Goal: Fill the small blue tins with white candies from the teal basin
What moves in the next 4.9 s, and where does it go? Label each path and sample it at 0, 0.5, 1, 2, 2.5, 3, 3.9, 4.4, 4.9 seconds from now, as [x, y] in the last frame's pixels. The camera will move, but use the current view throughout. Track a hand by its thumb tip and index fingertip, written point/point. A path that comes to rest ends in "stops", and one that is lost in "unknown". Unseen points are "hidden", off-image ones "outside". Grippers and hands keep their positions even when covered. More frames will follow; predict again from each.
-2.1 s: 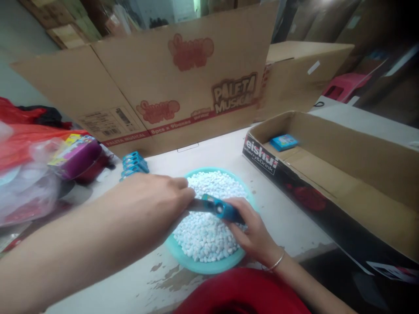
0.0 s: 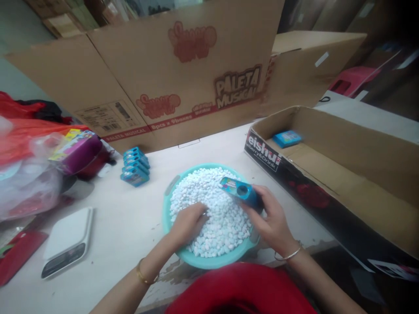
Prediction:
small blue tin: [241, 193] [231, 197] [223, 206] [136, 181] stops
small blue tin: [287, 138] [287, 138] [287, 138] [287, 138] [281, 134] [279, 150] [271, 208] [246, 204] [237, 205]
narrow metal scoop: [205, 213] [190, 200] [193, 198] [131, 172] [148, 198] [170, 230] [201, 216] [204, 203] [213, 198]
left hand: [206, 216]/[207, 214] [178, 208]/[180, 204] [188, 202]/[179, 200] [134, 180]/[125, 182] unknown
right hand: [245, 203]/[245, 191] [239, 208]/[234, 195] [229, 216]/[225, 203] [298, 160]/[293, 153] [280, 130]/[281, 125] unknown

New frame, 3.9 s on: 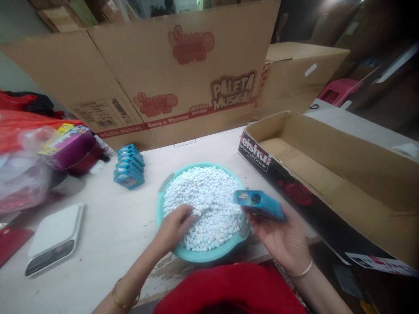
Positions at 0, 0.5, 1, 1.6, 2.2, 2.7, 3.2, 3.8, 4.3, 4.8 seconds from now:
small blue tin: [259, 203] [236, 200] [228, 200] [245, 195] [233, 198] [231, 197] [241, 197] [230, 198] [226, 199] [235, 196]
narrow metal scoop: [194, 212] [197, 197] [204, 189] [197, 208] [196, 194] [173, 176] [191, 203] [191, 192] [194, 183] [188, 209]
left hand: [194, 215]/[195, 212] [183, 204]/[187, 200] [196, 184]/[184, 184] [200, 210]/[202, 208] [184, 197]/[186, 198] [157, 179]/[158, 183] [191, 207]/[194, 205] [179, 195]/[183, 194] [172, 188]/[174, 186] [189, 212]/[191, 212]
right hand: [277, 201]/[262, 198] [249, 195]/[238, 193] [242, 194]/[230, 195] [260, 193]/[246, 191] [245, 193]/[236, 191] [247, 193]/[238, 191] [256, 193]/[245, 192] [241, 192]/[231, 190] [240, 194]/[230, 193] [250, 193]/[241, 191]

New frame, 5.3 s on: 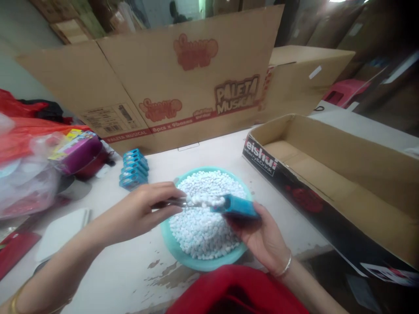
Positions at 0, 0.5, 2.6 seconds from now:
narrow metal scoop: [195, 203] [203, 188] [189, 202]
left hand: [180, 207]/[186, 204] [186, 193]/[182, 191] [183, 204]/[183, 202]

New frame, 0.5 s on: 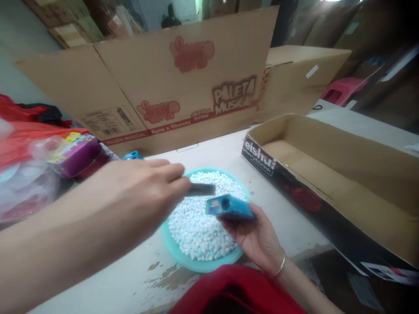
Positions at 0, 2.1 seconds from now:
narrow metal scoop: [199, 189] [187, 203]
left hand: [182, 195]/[179, 193] [181, 206]/[182, 204]

